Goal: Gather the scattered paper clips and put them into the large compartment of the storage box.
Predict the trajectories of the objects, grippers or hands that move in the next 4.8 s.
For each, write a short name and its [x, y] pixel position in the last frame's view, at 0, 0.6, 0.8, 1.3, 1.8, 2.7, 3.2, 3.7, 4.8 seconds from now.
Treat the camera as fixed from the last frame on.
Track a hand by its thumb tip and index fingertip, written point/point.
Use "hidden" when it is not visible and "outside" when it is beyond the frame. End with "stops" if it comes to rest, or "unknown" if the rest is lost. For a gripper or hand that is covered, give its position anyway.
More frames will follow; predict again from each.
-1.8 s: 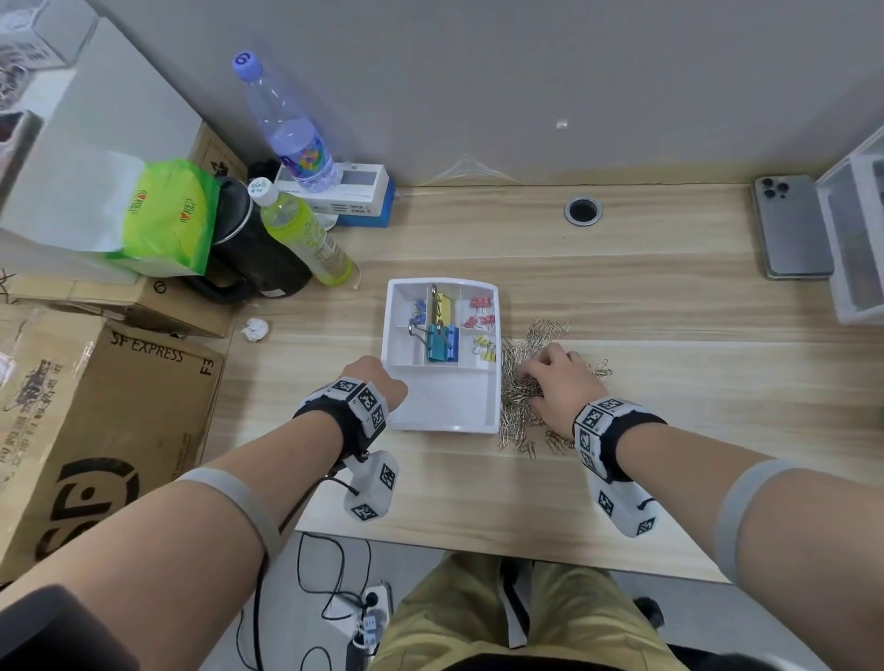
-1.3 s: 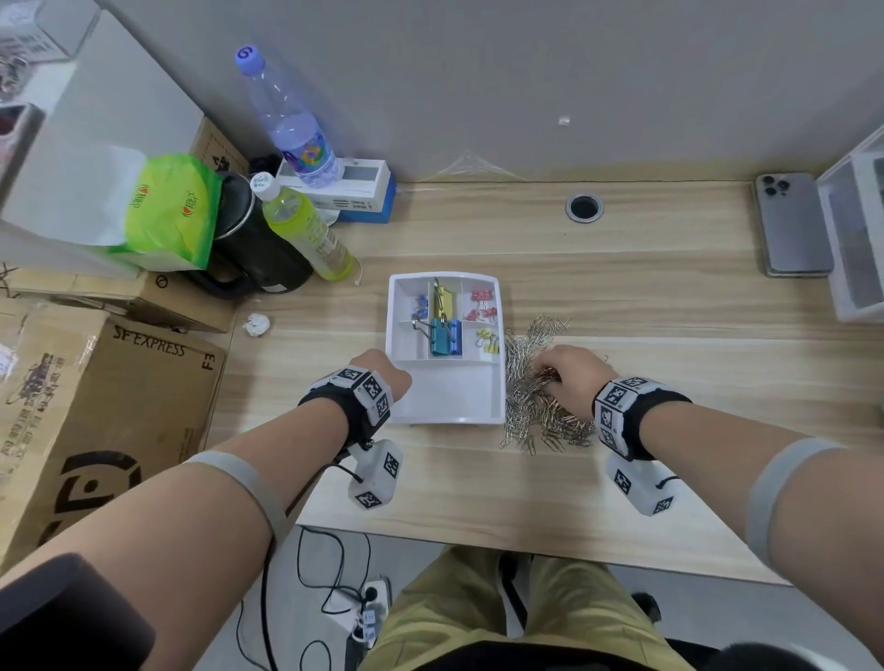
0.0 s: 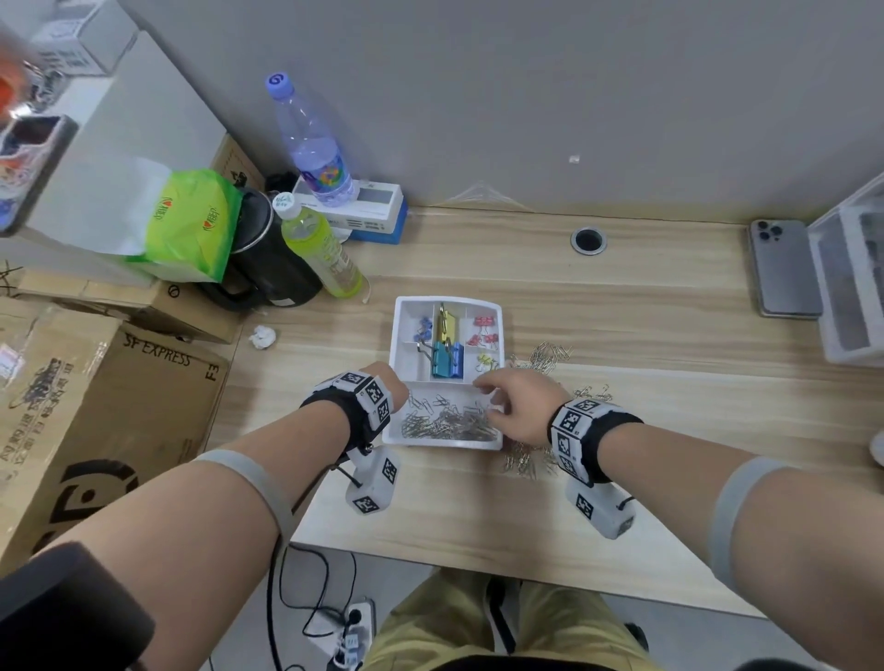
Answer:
bunch of silver paper clips: [447, 419] [543, 414] [531, 412] [523, 411] [532, 411] [461, 419] [532, 447] [528, 432] [530, 432]
left hand: [391, 390]/[391, 399] [381, 391]/[381, 398] [383, 394]/[384, 402] [385, 400]/[386, 413] [394, 407]/[390, 418] [398, 394]/[401, 404] [389, 393]/[390, 397] [375, 395]/[375, 399] [382, 404]/[378, 407]
right hand: [489, 411]/[474, 383] [568, 464]/[563, 388] [536, 441]/[539, 373] [508, 435]/[511, 381] [537, 417]/[529, 398] [463, 427]/[449, 417] [496, 386]/[486, 377] [517, 389]/[506, 347] [532, 384]/[531, 356]

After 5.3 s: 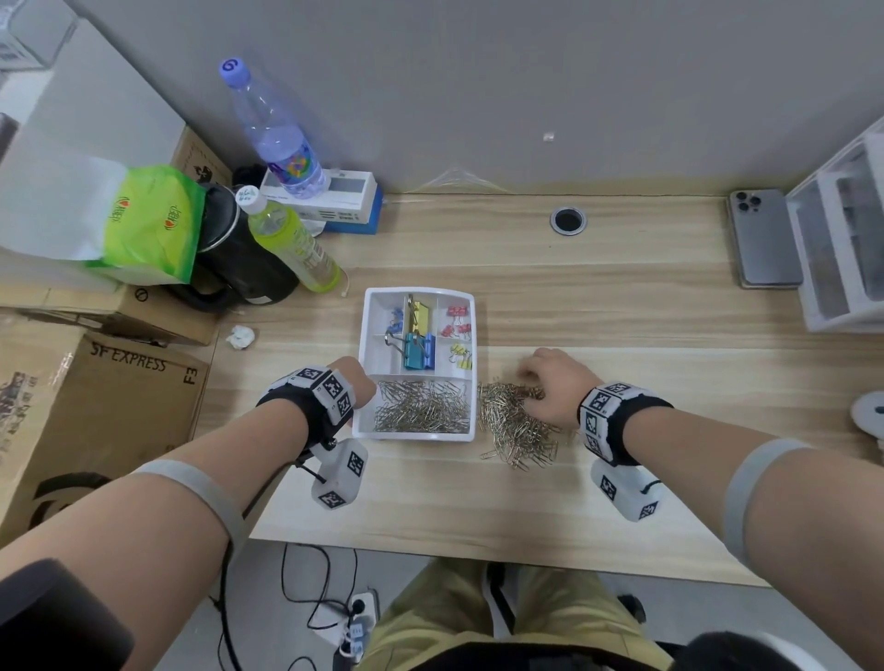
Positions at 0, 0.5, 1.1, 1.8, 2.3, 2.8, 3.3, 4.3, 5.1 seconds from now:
bunch of silver paper clips: [517, 419] [516, 421] [503, 410] [516, 406] [446, 412] [516, 419] [515, 417] [503, 418] [507, 417]
left hand: [356, 387]/[359, 400] [364, 398]/[361, 411] [372, 401]/[374, 410] [379, 397]/[376, 408] [371, 396]/[369, 408] [369, 398]/[365, 407] [362, 397]/[358, 413] [360, 404]/[358, 415] [361, 404]/[359, 415]
right hand: [523, 402]/[519, 374] [543, 471]/[525, 385] [499, 424]/[491, 388] [513, 403]/[505, 391] [444, 423]/[427, 407] [519, 402]/[519, 356] [542, 431]/[528, 391] [504, 460]/[505, 379] [537, 456]/[523, 379]

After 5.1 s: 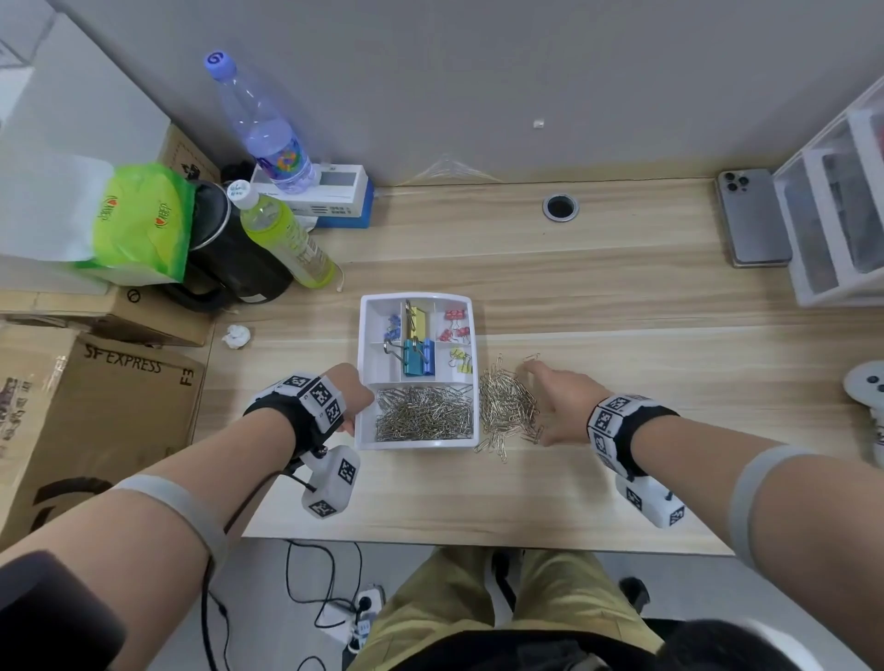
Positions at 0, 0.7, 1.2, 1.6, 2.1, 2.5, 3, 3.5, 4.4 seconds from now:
bunch of silver paper clips: [508, 404] [503, 405] [497, 411] [492, 405] [501, 404] [500, 390] [438, 414] [501, 414] [503, 418]
right hand: [540, 441]/[523, 366] [530, 422]/[516, 389] [500, 463]/[493, 366] [487, 423]/[480, 386] [502, 408]/[494, 404] [494, 397]/[483, 394] [434, 417]/[421, 408] [507, 381]/[511, 338] [524, 399]/[526, 370]

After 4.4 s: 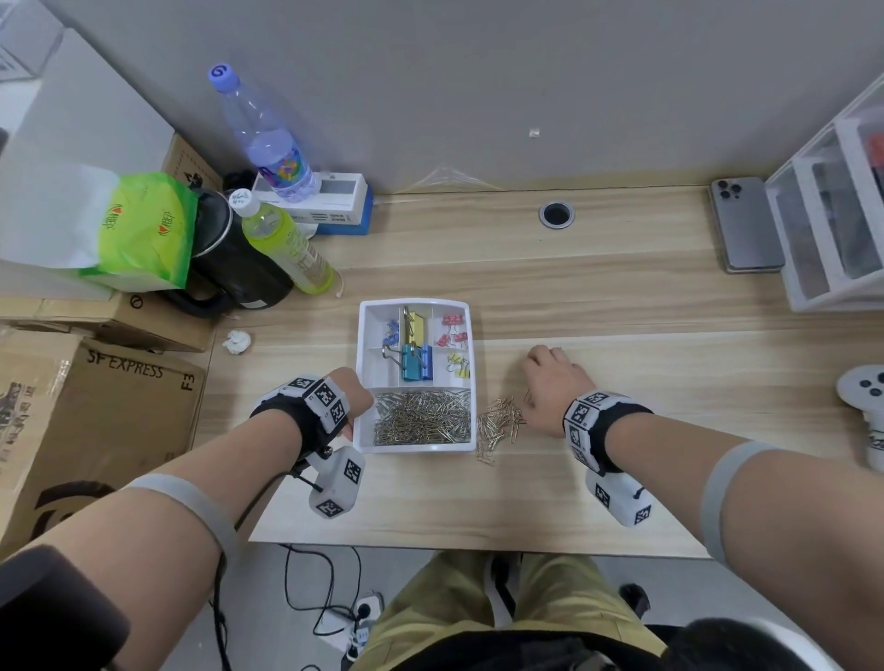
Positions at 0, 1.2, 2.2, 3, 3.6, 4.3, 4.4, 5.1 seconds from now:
bunch of silver paper clips: [500, 422] [506, 422] [490, 427] [488, 412] [473, 395] [497, 422] [497, 422] [489, 412]
right hand: [521, 403]/[523, 374] [538, 425]/[529, 382] [473, 458]/[479, 390] [494, 414]/[484, 417] [468, 396]/[459, 397] [492, 405]/[492, 365] [512, 436]/[512, 373] [481, 435]/[477, 386]

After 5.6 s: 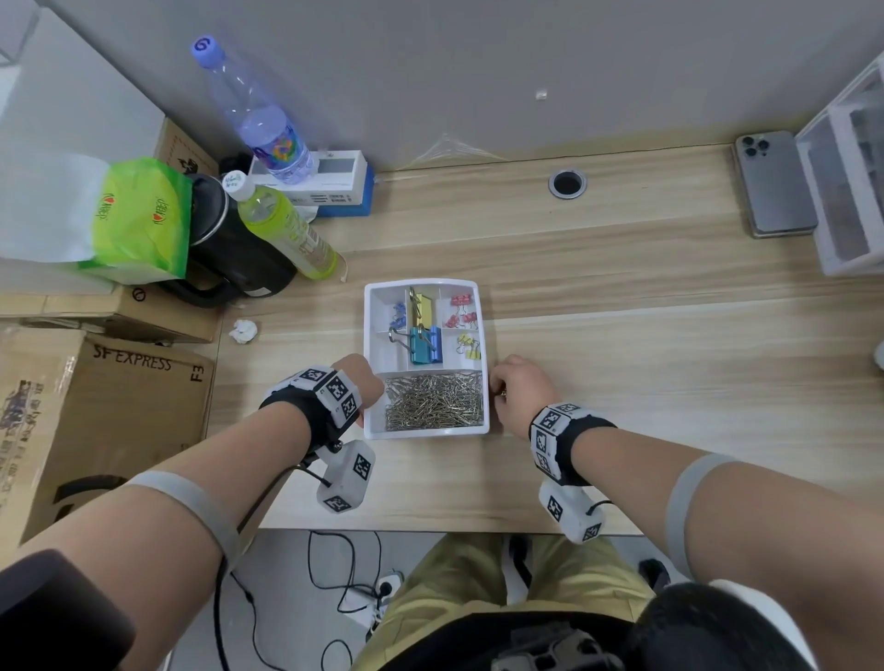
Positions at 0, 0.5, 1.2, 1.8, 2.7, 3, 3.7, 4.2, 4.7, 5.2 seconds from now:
bunch of silver paper clips: [500, 390] [507, 385] [448, 394] [499, 403] [504, 397] [489, 378] [422, 406] stops
left hand: [372, 386]/[371, 396] [369, 387]/[369, 397] [361, 383]/[360, 394] [354, 390]/[351, 404] [359, 385]/[359, 392] stops
right hand: [507, 397]/[496, 398] [511, 391]/[496, 396] [442, 393]/[438, 392] [495, 425]/[483, 388] [504, 401]/[495, 408] [480, 389]/[474, 389] [515, 384]/[508, 384] [506, 416]/[498, 424] [502, 416]/[500, 420] [498, 411]/[490, 397]

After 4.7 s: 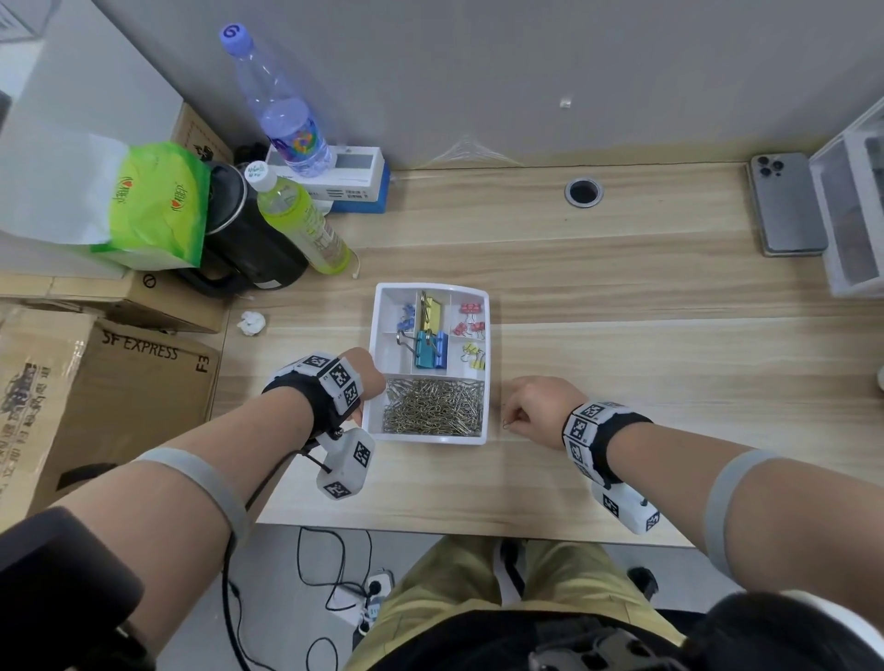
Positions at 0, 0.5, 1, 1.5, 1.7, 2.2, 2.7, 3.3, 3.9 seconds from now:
white compartment storage box: [428, 362] [428, 362] [428, 362] [428, 362] [428, 362] [463, 364] [485, 346] [494, 263] [502, 184]
bunch of silver paper clips: [432, 407] [432, 407] [432, 407] [432, 407] [432, 407] [457, 406] [456, 382] [463, 303] [461, 204]
left hand: [369, 383]/[370, 389] [367, 383]/[371, 387] [369, 382]/[370, 389] [366, 384]/[371, 388] [370, 381]/[373, 388] [404, 365]/[399, 376] [438, 318]/[411, 325] [451, 238]/[407, 251] [432, 233]/[425, 234]
right hand: [511, 420]/[509, 424] [507, 415]/[499, 400] [517, 409]/[513, 418] [523, 410]/[520, 417] [495, 388]/[490, 391] [533, 339]/[528, 329] [561, 334]/[579, 356] [566, 255]/[578, 270] [566, 221]/[576, 245]

